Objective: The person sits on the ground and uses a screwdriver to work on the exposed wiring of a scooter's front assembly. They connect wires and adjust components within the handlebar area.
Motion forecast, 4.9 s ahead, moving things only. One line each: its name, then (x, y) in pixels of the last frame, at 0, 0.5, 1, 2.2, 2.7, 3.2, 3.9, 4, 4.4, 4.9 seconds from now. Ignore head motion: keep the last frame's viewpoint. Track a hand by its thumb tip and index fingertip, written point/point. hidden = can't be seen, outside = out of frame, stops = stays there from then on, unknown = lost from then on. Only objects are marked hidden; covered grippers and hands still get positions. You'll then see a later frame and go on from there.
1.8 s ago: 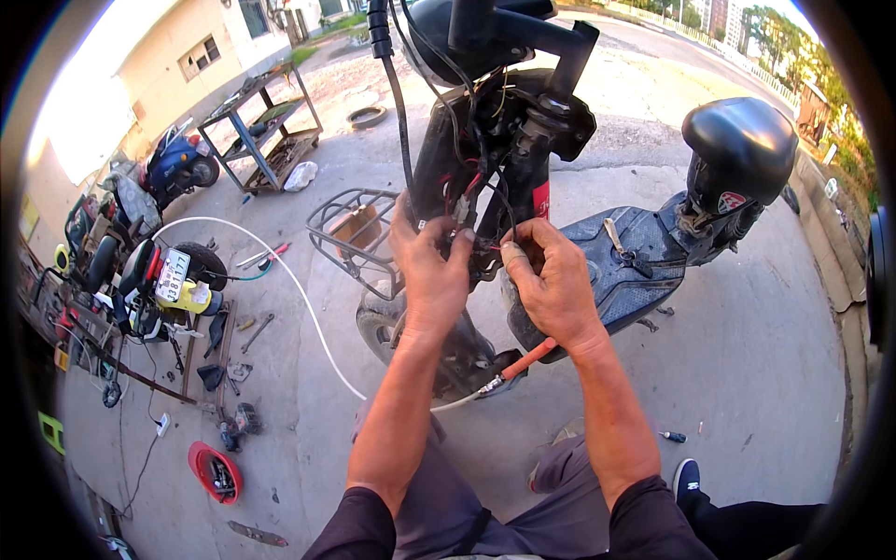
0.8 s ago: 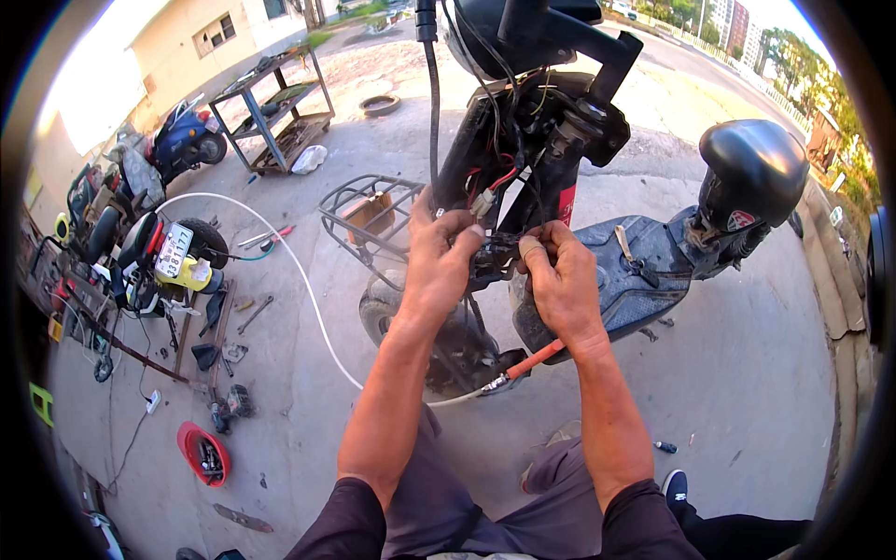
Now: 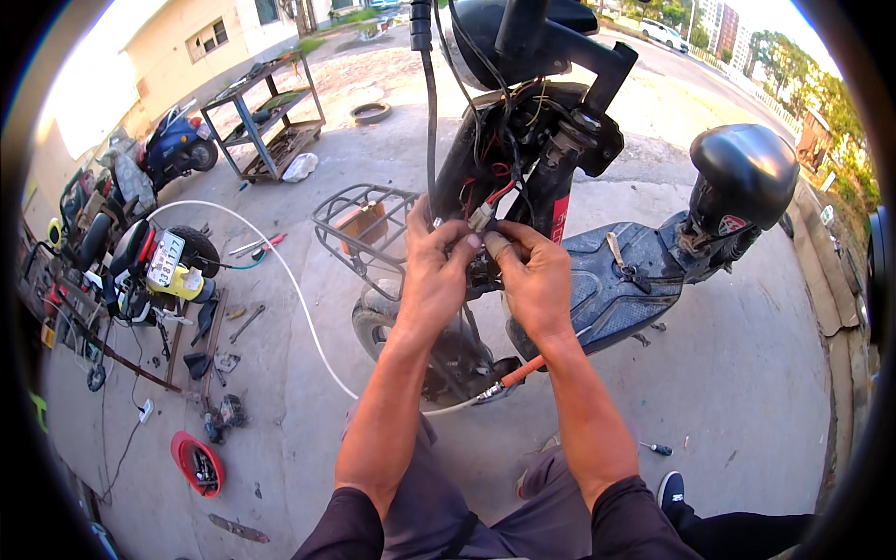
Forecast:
scooter wiring bundle with connectors: (483, 248) (481, 247) (483, 254) (478, 257) (475, 262) (477, 265) (493, 255) stops
left hand: (473, 240)/(472, 235) (463, 235)/(466, 231) (459, 239)/(462, 237) (419, 241)/(420, 232) (453, 260)/(456, 265) (454, 254)/(456, 249) (465, 250)/(467, 250) (467, 254)/(469, 251) (465, 264)/(467, 254) (458, 259)/(457, 251)
right hand: (493, 241)/(492, 232) (497, 233)/(488, 228) (502, 235)/(492, 234) (505, 230)/(494, 238) (501, 273)/(504, 270) (503, 283)/(503, 280) (517, 247)/(512, 254) (519, 242)/(515, 246) (530, 235)/(517, 237) (527, 240)/(513, 244)

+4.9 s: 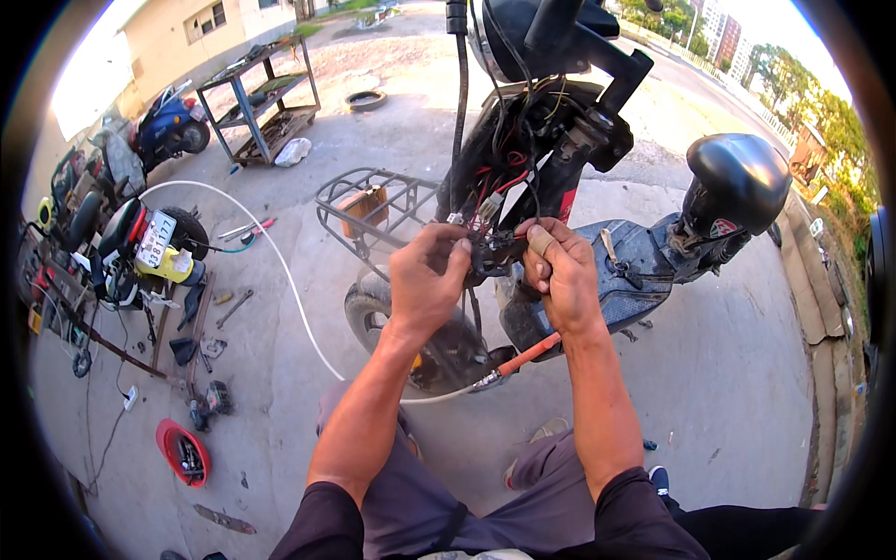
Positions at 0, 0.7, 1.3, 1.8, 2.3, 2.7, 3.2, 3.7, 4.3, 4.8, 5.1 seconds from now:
left hand: (465, 244)/(464, 237) (435, 229)/(432, 218) (477, 249)/(477, 211) (478, 262)/(496, 227) (442, 237)/(447, 230) (458, 245)/(455, 227) (490, 233)/(476, 209) (480, 219)/(457, 181) (470, 217)/(467, 177) (472, 226)/(434, 190) (467, 236)/(437, 226)
right hand: (534, 229)/(521, 232) (545, 228)/(529, 231) (545, 229)/(528, 231) (548, 226)/(534, 230) (545, 229)/(529, 236) (529, 233)/(516, 242) (531, 235)/(517, 244) (527, 242)/(513, 247) (526, 245)/(512, 250) (530, 248)/(517, 253) (544, 240)/(530, 244)

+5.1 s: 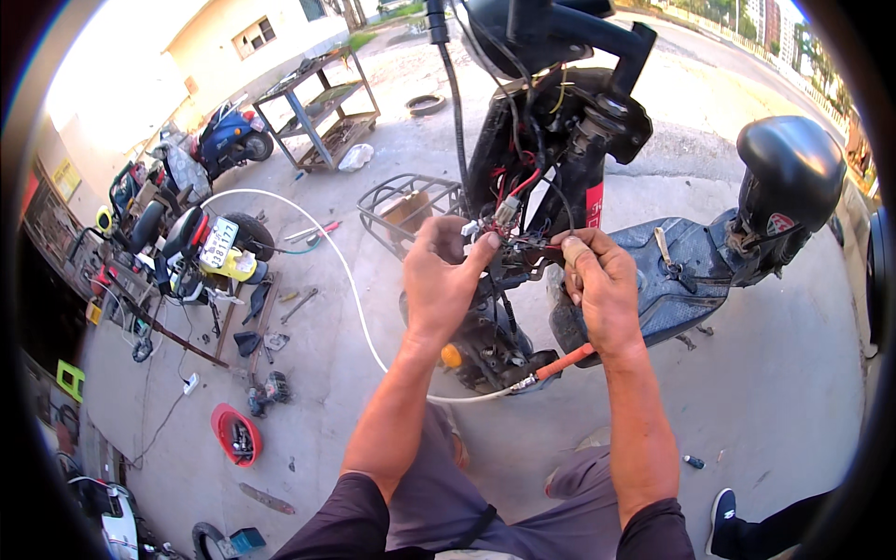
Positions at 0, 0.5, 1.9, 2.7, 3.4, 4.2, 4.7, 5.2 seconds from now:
left hand: (493, 238)/(466, 229) (482, 243)/(476, 235) (491, 233)/(508, 229) (495, 230)/(501, 228) (479, 223)/(498, 230) (469, 234)/(461, 208) (505, 242)/(511, 236) (502, 243)/(508, 241)
right hand: (570, 241)/(556, 245) (571, 242)/(556, 246) (571, 239)/(557, 248) (528, 225)/(536, 225) (536, 227)/(549, 215) (530, 238)/(525, 221) (529, 243)/(521, 224) (535, 242)/(526, 230)

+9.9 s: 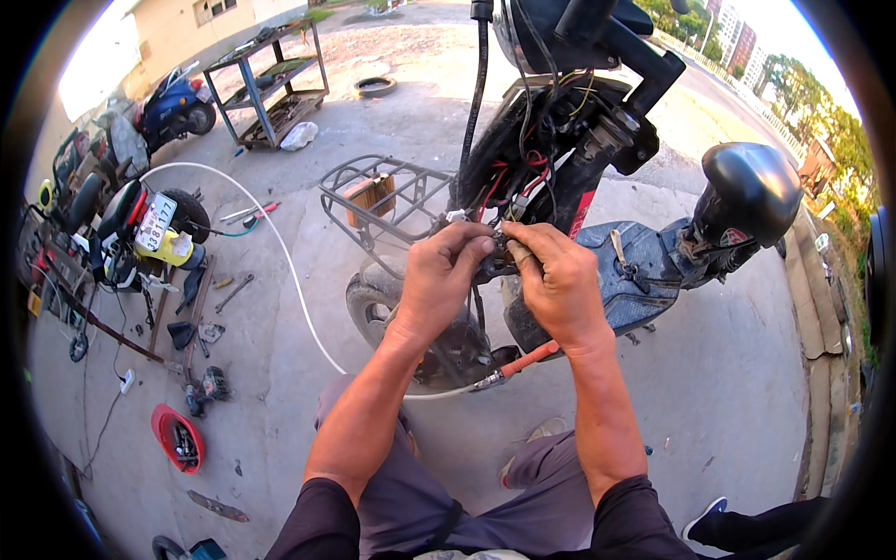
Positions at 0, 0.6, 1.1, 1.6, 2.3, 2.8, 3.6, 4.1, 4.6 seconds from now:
orange air blow gun with white hose: (531, 358) (531, 358) (531, 358) (531, 358) (531, 358) (540, 358) (496, 395) (492, 379) (495, 375)
scooter wiring bundle with connectors: (498, 248) (503, 245) (503, 241) (507, 236) (502, 236) (508, 232) (508, 234) (509, 226) (502, 223)
left hand: (486, 241)/(489, 235) (494, 240)/(495, 230) (486, 238)/(489, 230) (496, 235)/(493, 225) (493, 238)/(490, 221) (488, 230)/(495, 215) (480, 239)/(508, 217) (482, 239)/(507, 216) (480, 238)/(493, 214)
right hand: (514, 247)/(510, 227) (519, 243)/(515, 218) (620, 224)/(615, 207) (636, 321)/(638, 318) (586, 332)/(591, 349) (518, 355)/(520, 353) (467, 403)/(485, 379) (470, 389)/(483, 380) (469, 391)/(489, 383)

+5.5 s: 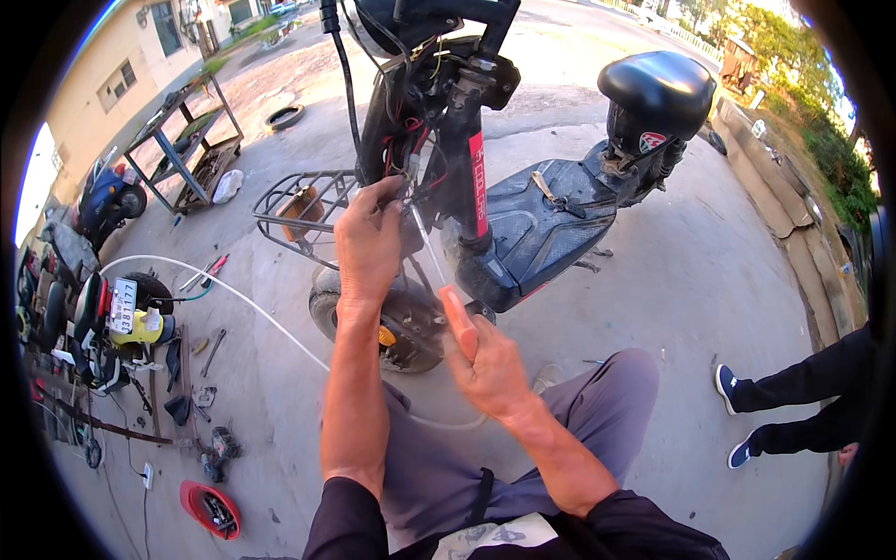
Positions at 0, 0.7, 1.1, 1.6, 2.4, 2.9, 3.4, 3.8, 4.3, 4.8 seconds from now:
orange air blow gun with white hose: (459, 322) (463, 322) (483, 340) (484, 340) (503, 283) (518, 273) (524, 269) (525, 296) (540, 297) (515, 304)
left hand: (394, 206)/(395, 184) (393, 205)/(393, 186) (376, 209)/(380, 191) (276, 404)/(269, 393) (398, 386)/(394, 388) (408, 215)/(405, 218) (461, 485)/(460, 487) (334, 462)/(335, 455) (417, 257)/(398, 244) (431, 246)/(416, 217)
right hand: (444, 343)/(457, 332) (452, 340)/(469, 342) (459, 358)/(466, 343) (465, 353)/(475, 345) (477, 312)/(488, 300) (494, 315)/(493, 288) (496, 297)/(496, 288) (499, 319)/(495, 314) (515, 325)/(512, 320) (499, 333)/(490, 308)

